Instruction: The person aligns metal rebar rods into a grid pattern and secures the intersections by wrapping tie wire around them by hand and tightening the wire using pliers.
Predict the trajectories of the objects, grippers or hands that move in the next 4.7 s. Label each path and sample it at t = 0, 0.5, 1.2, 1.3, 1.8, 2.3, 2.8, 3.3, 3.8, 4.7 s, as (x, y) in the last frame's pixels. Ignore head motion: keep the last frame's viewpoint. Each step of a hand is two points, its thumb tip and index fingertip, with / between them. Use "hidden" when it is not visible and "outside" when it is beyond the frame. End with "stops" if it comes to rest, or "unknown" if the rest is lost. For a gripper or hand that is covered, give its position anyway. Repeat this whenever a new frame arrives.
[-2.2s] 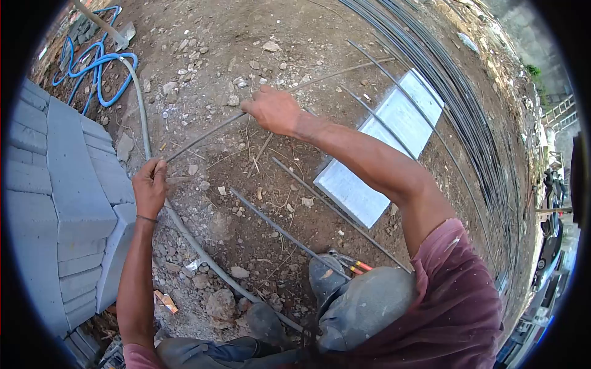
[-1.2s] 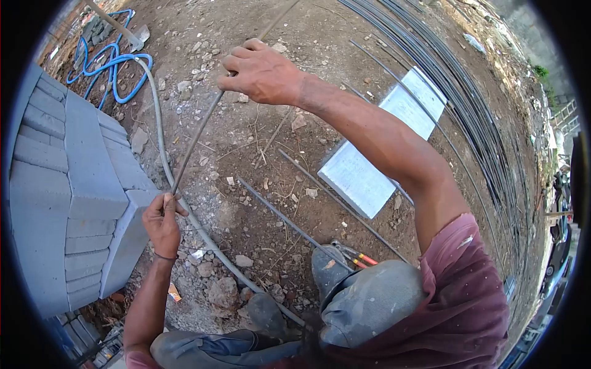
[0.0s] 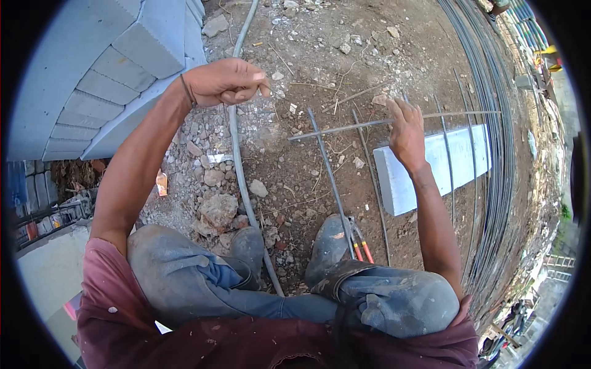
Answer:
rusty steel rebar rod: (388, 121) (392, 120) (392, 120) (392, 120) (390, 118) (379, 122) (391, 117) (397, 119) (398, 116) (401, 115)
gray steel rebar rod: (332, 183) (332, 183) (332, 183) (332, 183) (332, 183) (332, 183) (332, 183) (332, 183) (332, 183) (344, 194)
thin tie wire: hidden (344, 82) (383, 165) (372, 171) (336, 170) (369, 97) (350, 158) (331, 148) (342, 135) (319, 131)
left hand: (262, 73)/(266, 92) (295, 63)/(308, 75) (316, 114)/(312, 127) (320, 121)/(319, 130) (317, 130)/(321, 128) (318, 133)/(324, 127) (318, 132)/(321, 135) (320, 135)/(320, 135) (322, 128)/(321, 132) (319, 127)/(320, 131)
right hand: (399, 119)/(392, 101) (408, 83)/(397, 68) (398, 146)/(384, 156) (388, 155)/(372, 165) (343, 161)/(328, 163) (376, 92)/(366, 99) (361, 159)/(355, 158) (347, 147)/(338, 147) (346, 138)/(349, 137) (317, 140)/(326, 132)

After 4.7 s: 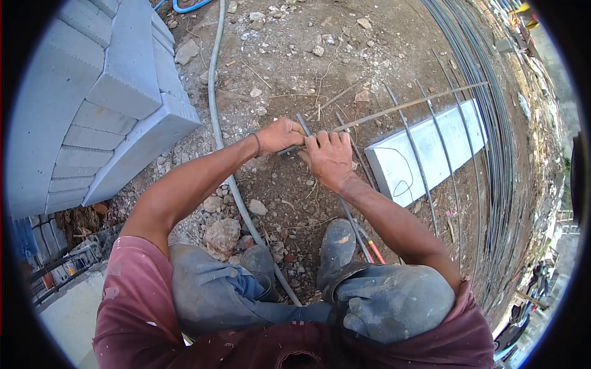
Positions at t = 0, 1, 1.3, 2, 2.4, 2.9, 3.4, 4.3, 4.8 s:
gray steel rebar rod: (342, 199) (342, 194) (341, 188) (339, 186) (341, 185) (338, 188) (337, 191) (335, 189) (335, 186)
thin tie wire: (305, 143) (311, 142) (315, 131) (322, 145) (327, 140) (323, 139) (323, 139) (318, 137) (318, 133)
left hand: (304, 138)/(306, 141) (307, 138)/(312, 139) (313, 141)/(317, 137) (320, 135)/(316, 138) stops
right hand: (304, 153)/(311, 143) (312, 140)/(312, 138) (315, 127)/(316, 127) (331, 159)/(328, 157) (335, 142)/(335, 145) (331, 138)/(336, 140) (335, 141)/(332, 140) (324, 143)/(332, 123) (318, 143)/(325, 128)

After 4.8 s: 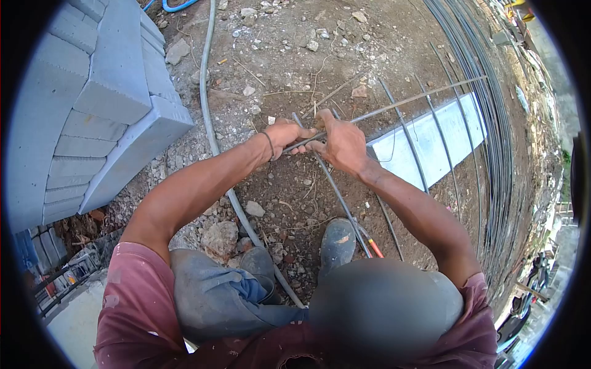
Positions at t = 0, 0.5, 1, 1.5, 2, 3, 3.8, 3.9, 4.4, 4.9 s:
gray steel rebar rod: (333, 185) (335, 185) (338, 188) (337, 190) (337, 190) (341, 188) (345, 190) (344, 190) (359, 219) (353, 209)
left hand: (315, 129)/(311, 136) (314, 127)/(310, 117) (302, 124)/(306, 124) (302, 131)/(307, 136) (299, 129)/(299, 129) (307, 129)/(309, 127) (315, 132)/(313, 129) (314, 132)/(311, 131) (324, 126)/(328, 125) (309, 125)/(320, 108)
right hand: (315, 142)/(322, 126) (315, 140)/(316, 125) (315, 144)/(311, 140) (317, 144)/(312, 139) (313, 144)/(314, 137) (323, 140)/(318, 140) (322, 138)/(323, 131) (325, 134)/(327, 131) (320, 155)/(323, 147) (323, 146)/(320, 137)

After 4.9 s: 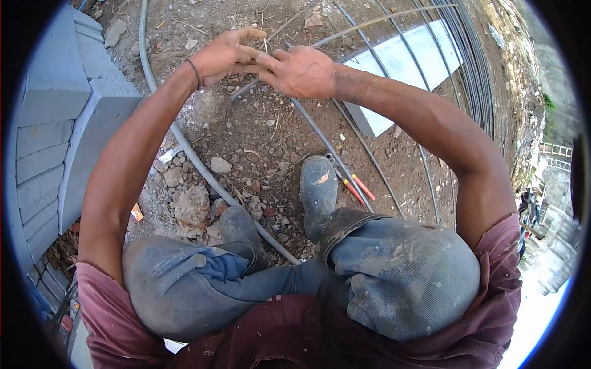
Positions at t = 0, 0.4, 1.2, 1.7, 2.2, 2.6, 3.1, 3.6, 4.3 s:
rusty steel rebar rod: (351, 30) (351, 29) (355, 26) (345, 28) (340, 34) (341, 31) (322, 33) (304, 36) (291, 38)
gray steel rebar rod: (325, 141) (317, 131) (312, 126) (310, 122) (320, 131) (312, 130) (304, 126) (295, 126) (284, 117)
red and yellow handled pliers: (350, 179) (350, 179) (350, 179) (350, 179) (350, 179) (349, 178) (416, 192) (312, 41) (293, 49)
thin tie wire: (261, 63) (261, 67) (261, 71) (268, 70) stops
left hand: (256, 56)/(267, 38) (244, 62)/(247, 61) (266, 71)/(268, 66) (265, 69)/(267, 69) (269, 67)/(272, 68) (262, 72)/(266, 68) (255, 76)/(262, 67) (259, 75)/(266, 69) (252, 48)/(262, 71)
right hand: (277, 76)/(272, 67) (277, 62)/(272, 54) (274, 68)/(277, 61) (264, 65)/(277, 63) (373, 173)/(373, 159) (355, 193)/(365, 174) (430, 203)/(434, 199) (367, 33)/(336, 20) (353, 33)/(310, 12)

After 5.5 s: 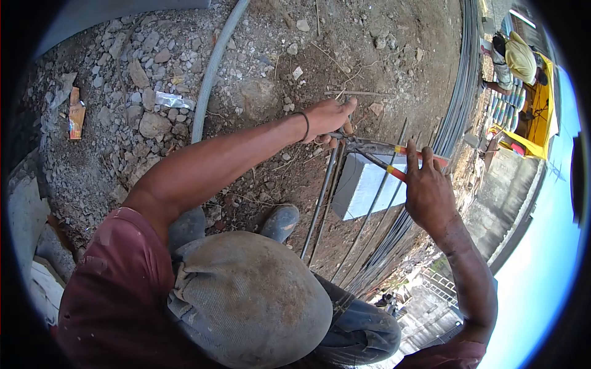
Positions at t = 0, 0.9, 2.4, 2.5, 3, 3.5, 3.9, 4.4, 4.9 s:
red and yellow handled pliers: (390, 158) (386, 156) (385, 169) (386, 167) (386, 171) (386, 164) (386, 167) (386, 154) (388, 170)
left hand: (356, 98)/(345, 132) (358, 107)/(346, 130) (344, 129)/(352, 134) stops
right hand: (413, 178)/(416, 141) (401, 157)/(418, 151) (398, 201)/(401, 192) (401, 191)/(407, 173) (398, 178)/(401, 197) (404, 173)/(415, 168) (394, 179)/(400, 189) (408, 147)/(412, 137) (393, 179)/(402, 192)

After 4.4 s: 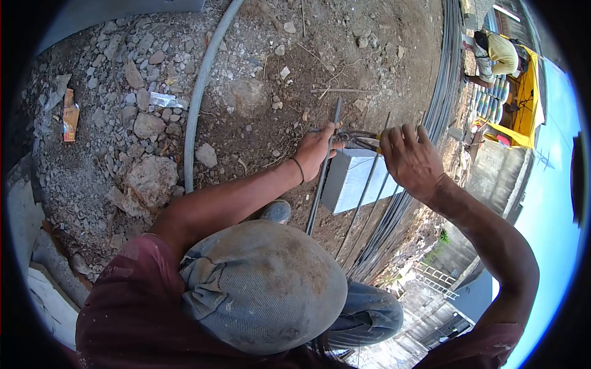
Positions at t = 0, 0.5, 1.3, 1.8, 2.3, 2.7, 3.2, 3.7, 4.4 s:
rusty steel rebar rod: (372, 135) (376, 140) (379, 141) (379, 140) (377, 140) (377, 140) (383, 142) (393, 148) (416, 156)
gray steel rebar rod: (321, 177) (322, 177) (322, 178) (321, 180) (323, 181) (320, 183) (325, 188) (332, 190) (354, 173)
red and yellow handled pliers: (372, 142) (374, 158) (372, 167) (372, 160) (375, 155) (362, 177) (357, 212) (331, 201) (349, 208)
left hand: (331, 121)/(338, 127) (332, 122)/(338, 131) (332, 122)/(339, 126) (330, 123)/(337, 128) (332, 123)/(338, 128) (328, 124)/(336, 128) (344, 130)/(337, 129) (345, 136)/(341, 131) (359, 126)/(333, 108)
right hand: (392, 136)/(395, 126) (380, 167)/(389, 179) (370, 176)/(378, 186) (376, 167)/(383, 175) (387, 164)/(392, 157) (363, 188)/(356, 196) (355, 221)/(346, 217) (324, 214)/(326, 209) (417, 96)/(408, 89)

